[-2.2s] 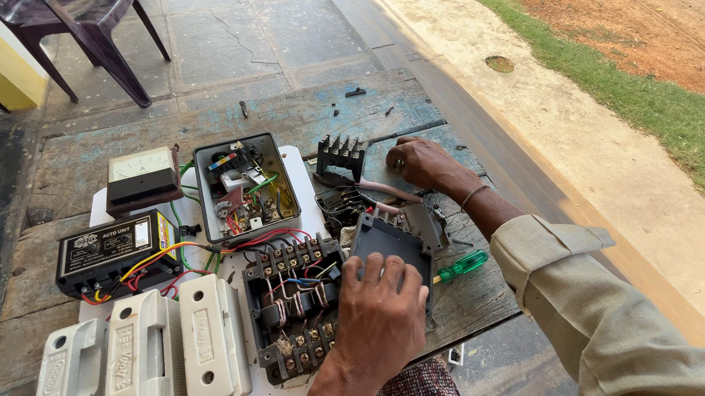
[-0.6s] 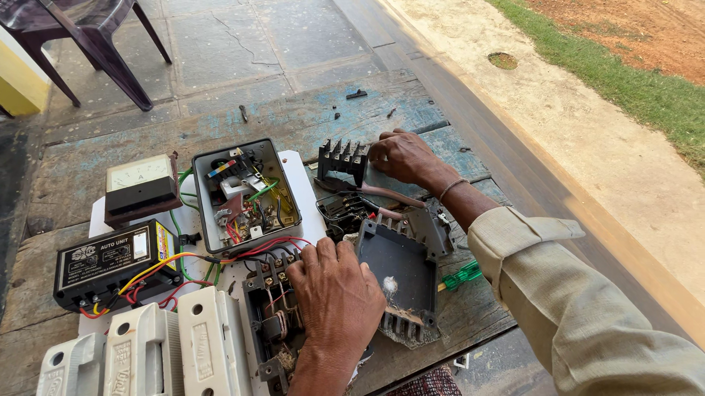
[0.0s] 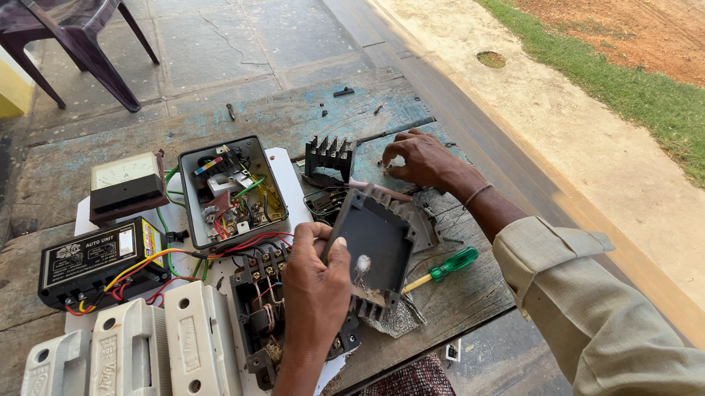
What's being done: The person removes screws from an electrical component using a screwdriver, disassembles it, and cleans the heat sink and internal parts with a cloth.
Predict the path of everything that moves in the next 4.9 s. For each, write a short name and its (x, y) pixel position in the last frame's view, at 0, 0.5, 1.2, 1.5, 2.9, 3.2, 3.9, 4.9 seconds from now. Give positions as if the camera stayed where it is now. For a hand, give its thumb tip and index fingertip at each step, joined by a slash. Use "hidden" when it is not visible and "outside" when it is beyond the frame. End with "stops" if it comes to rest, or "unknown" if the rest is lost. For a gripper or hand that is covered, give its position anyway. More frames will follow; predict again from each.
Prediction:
black finned square cover: (369, 250) (271, 230) (265, 244) (317, 230) (462, 216) (465, 216) (414, 212) (436, 217)
grey cleaning cloth: (394, 316) (378, 286) (473, 181) (413, 230) (497, 218) (565, 209) (472, 219) (458, 245)
left hand: (339, 243)/(335, 241) (242, 262)/(229, 230) (240, 293)/(215, 238) (274, 252)/(266, 213) (432, 210)/(428, 180) (438, 212)/(435, 181) (381, 228)/(365, 191) (387, 211)/(415, 205)
right hand: (388, 172)/(388, 164) (369, 304)/(364, 235) (461, 191)/(448, 178) (446, 226)/(439, 208) (486, 234)/(483, 215) (474, 255)/(471, 244) (462, 238)/(472, 241) (445, 285)/(435, 247)

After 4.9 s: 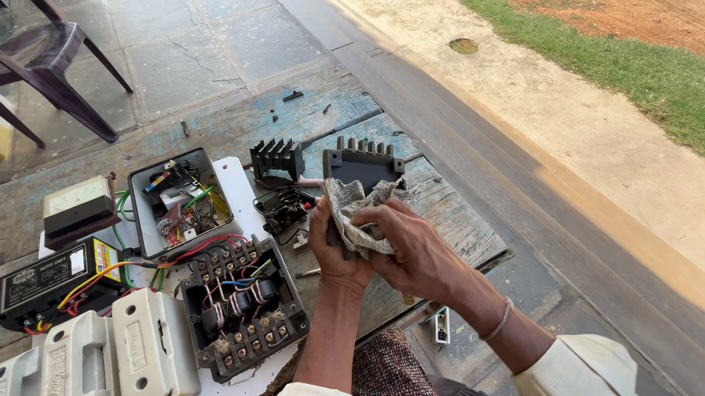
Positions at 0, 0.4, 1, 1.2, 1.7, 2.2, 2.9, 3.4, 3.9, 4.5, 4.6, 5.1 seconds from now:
black finned square cover: (363, 196) (368, 186) (357, 186) (361, 183) (353, 176) (365, 184) (375, 204) (370, 209) (361, 209) (354, 212) (343, 210) (316, 196)
grey cleaning cloth: (361, 215) (370, 205) (410, 198) (369, 186) (364, 184) (373, 195) (384, 164) (359, 142) (351, 157) (353, 155) (380, 156) (350, 180)
left hand: (315, 196)/(343, 188) (324, 185)/(351, 180) (325, 189)/(350, 172) (323, 188)/(349, 174) (311, 179)/(342, 163) (321, 187)/(346, 176) (348, 206)/(373, 190) (329, 216)/(357, 193) (324, 214)/(354, 197) (306, 214)/(334, 197) (295, 216)/(329, 195) (274, 207)/(306, 190)
right hand: (375, 257)/(359, 223) (382, 252)/(369, 220) (416, 194)/(404, 175) (376, 234)/(360, 196) (372, 228)/(363, 196) (377, 243)/(359, 210) (361, 179)/(367, 162) (351, 180)/(343, 164) (349, 201)/(341, 173) (353, 172)/(360, 146) (381, 155)/(393, 144) (352, 216)/(356, 191)

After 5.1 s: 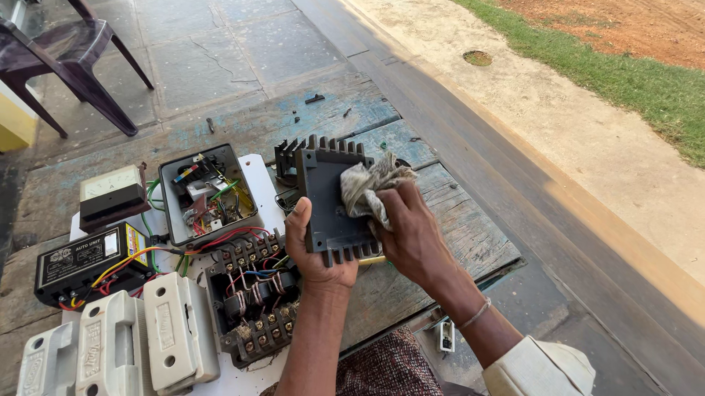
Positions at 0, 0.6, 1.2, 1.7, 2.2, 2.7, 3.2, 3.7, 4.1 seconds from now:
black finned square cover: (339, 200) (334, 203) (328, 209) (331, 199) (322, 193) (325, 197) (328, 199) (317, 202) (307, 209)
grey cleaning cloth: (372, 187) (365, 211) (359, 221) (361, 223) (317, 237) (305, 246) (307, 251) (294, 253) (275, 260)
left hand: (299, 208)/(330, 193) (310, 217)/(331, 186) (301, 220)/(321, 181) (296, 206)/(322, 181) (275, 206)/(309, 206) (278, 211)/(314, 211) (277, 219)/(314, 214) (281, 225)/(311, 220) (274, 233)/(304, 225)
right hand: (371, 222)/(377, 198) (364, 216)/(363, 200) (349, 214)/(346, 206) (355, 217)/(349, 199) (331, 258)/(305, 233) (329, 261)/(322, 222) (330, 259)/(312, 215) (303, 216)/(305, 201) (278, 234)/(286, 229)

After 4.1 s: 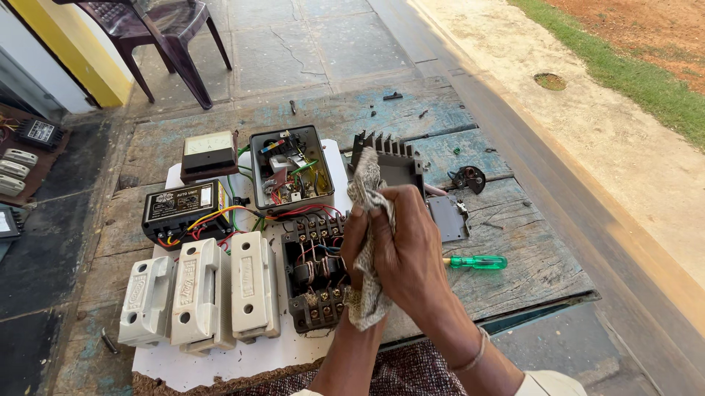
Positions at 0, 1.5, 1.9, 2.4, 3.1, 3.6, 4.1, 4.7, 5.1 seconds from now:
black finned square cover: (388, 189) (340, 211) (322, 206) (339, 218) (334, 210) (343, 201) (328, 199) (310, 200) (308, 207)
grey cleaning cloth: (368, 225) (340, 211) (350, 234) (348, 161) (318, 193) (323, 222) (337, 214) (376, 204) (353, 220)
left hand: (355, 206)/(382, 203) (307, 217)/(341, 197) (276, 215)/(311, 193) (300, 220)/(322, 210) (299, 214)/(322, 204) (298, 207)/(315, 215) (289, 205)/(305, 208) (261, 205)/(293, 179) (256, 212)/(288, 190)
right hand: (376, 203)/(381, 200) (351, 162)/(359, 156) (358, 187)/(360, 182) (360, 135)/(359, 126) (315, 182)/(327, 172) (315, 207)/(327, 194) (344, 228)/(335, 212) (392, 196)/(388, 185) (363, 221)/(350, 210)

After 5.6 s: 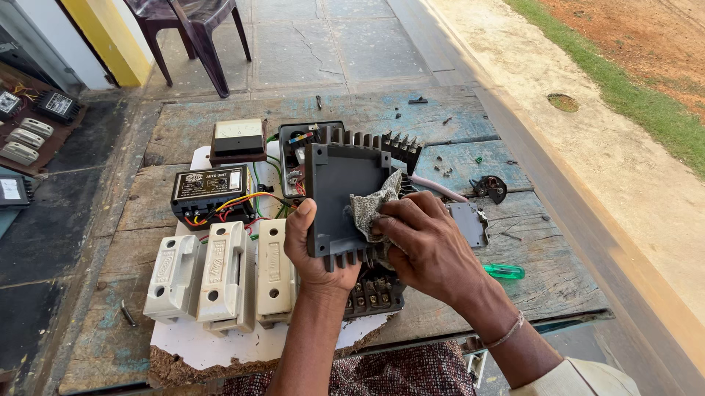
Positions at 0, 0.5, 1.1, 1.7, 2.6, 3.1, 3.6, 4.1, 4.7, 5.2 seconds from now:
black finned square cover: (349, 199) (344, 193) (357, 203) (348, 217) (365, 220) (369, 226) (365, 218) (370, 221) (372, 211) (336, 206)
grey cleaning cloth: (376, 209) (394, 220) (398, 221) (392, 234) (412, 174) (384, 168) (373, 175) (370, 174) (353, 219) (374, 208)
left hand: (302, 204)/(336, 185) (297, 197)/(330, 176) (313, 213)/(343, 196) (308, 217)/(342, 197) (338, 235)/(362, 194) (334, 230)/(357, 220) (326, 210)/(346, 205) (331, 211)/(352, 206) (328, 207)/(352, 206) (288, 211)/(323, 196)
right hand: (388, 242)/(375, 223) (412, 225)/(396, 199) (400, 244)/(396, 229) (397, 214)/(395, 203) (418, 157)/(431, 145) (400, 159)/(396, 136) (390, 174)/(384, 152) (383, 165)/(401, 138) (365, 225)/(368, 184) (394, 229)/(386, 214)

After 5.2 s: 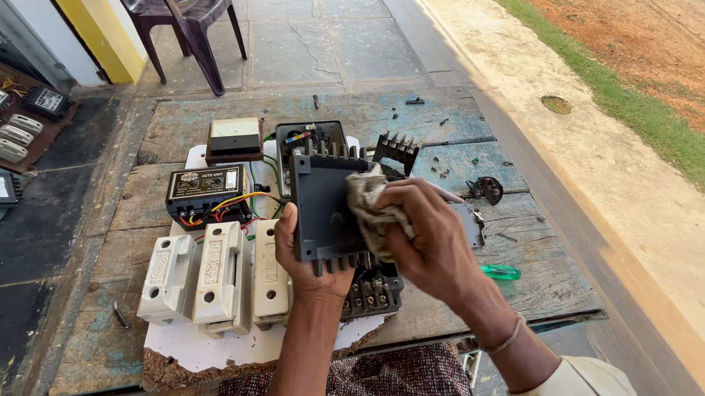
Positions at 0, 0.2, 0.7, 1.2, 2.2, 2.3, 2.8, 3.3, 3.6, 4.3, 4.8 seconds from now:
black finned square cover: (335, 207) (341, 207) (338, 205) (344, 212) (383, 211) (382, 212) (409, 218) (398, 210) (404, 217) (374, 211) (365, 212)
grey cleaning cloth: (373, 209) (376, 221) (363, 224) (377, 227) (464, 196) (460, 181) (465, 176) (385, 219) (367, 194) (345, 205) (310, 181)
left hand: (287, 211)/(322, 197) (290, 215)/(321, 207) (287, 216)/(318, 194) (296, 217)/(328, 194) (405, 251)/(378, 168) (401, 257)/(380, 172) (350, 203)/(351, 179) (360, 213)/(359, 185) (359, 212)/(364, 188) (322, 213)/(333, 205) (327, 224)/(334, 219)
right hand: (393, 229)/(385, 215) (385, 247)/(378, 240) (384, 238)/(382, 214) (378, 243)/(387, 232) (481, 173)/(469, 160) (485, 174)/(474, 158) (459, 182)/(455, 166) (388, 243)/(381, 208) (377, 215)/(372, 174) (342, 234)/(338, 202) (315, 202)/(313, 180)

